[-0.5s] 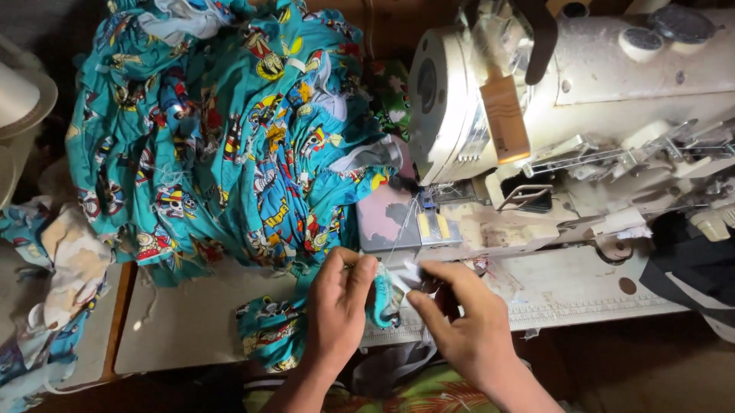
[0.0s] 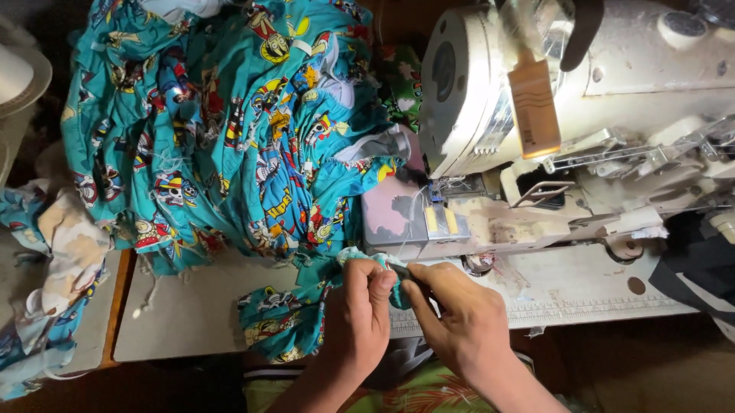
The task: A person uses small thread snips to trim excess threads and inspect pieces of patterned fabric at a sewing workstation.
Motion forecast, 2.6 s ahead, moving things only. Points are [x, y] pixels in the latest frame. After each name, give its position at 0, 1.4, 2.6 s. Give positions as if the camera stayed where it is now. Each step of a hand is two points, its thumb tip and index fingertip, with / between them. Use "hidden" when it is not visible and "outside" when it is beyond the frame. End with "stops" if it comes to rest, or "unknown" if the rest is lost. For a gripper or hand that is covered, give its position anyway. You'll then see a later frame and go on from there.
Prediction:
red-handled thread snips: [418, 282] [483, 288] [535, 280]
teal cartoon-print fabric piece with pale reverse: [304, 312] [333, 299] outside
left hand: [384, 277]/[378, 281] [360, 322]/[361, 322] outside
right hand: [408, 285]/[410, 268] [466, 286]/[480, 271] outside

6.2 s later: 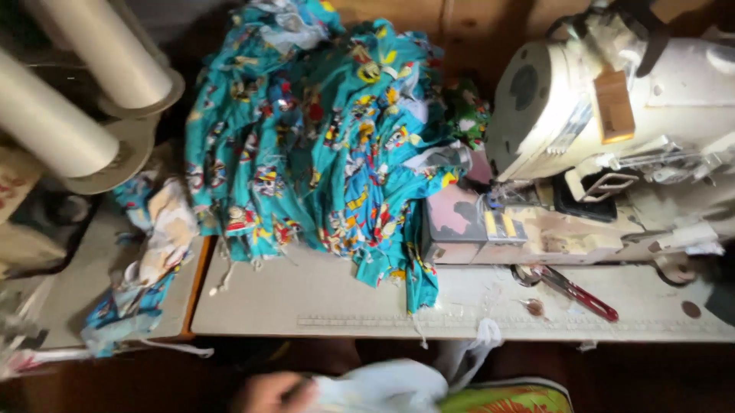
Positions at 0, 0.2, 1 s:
teal cartoon-print fabric piece with pale reverse: [377, 390] [379, 342] [382, 274]
left hand: [316, 381]/[312, 390] [232, 278]/[227, 297] [528, 301]/[526, 289]

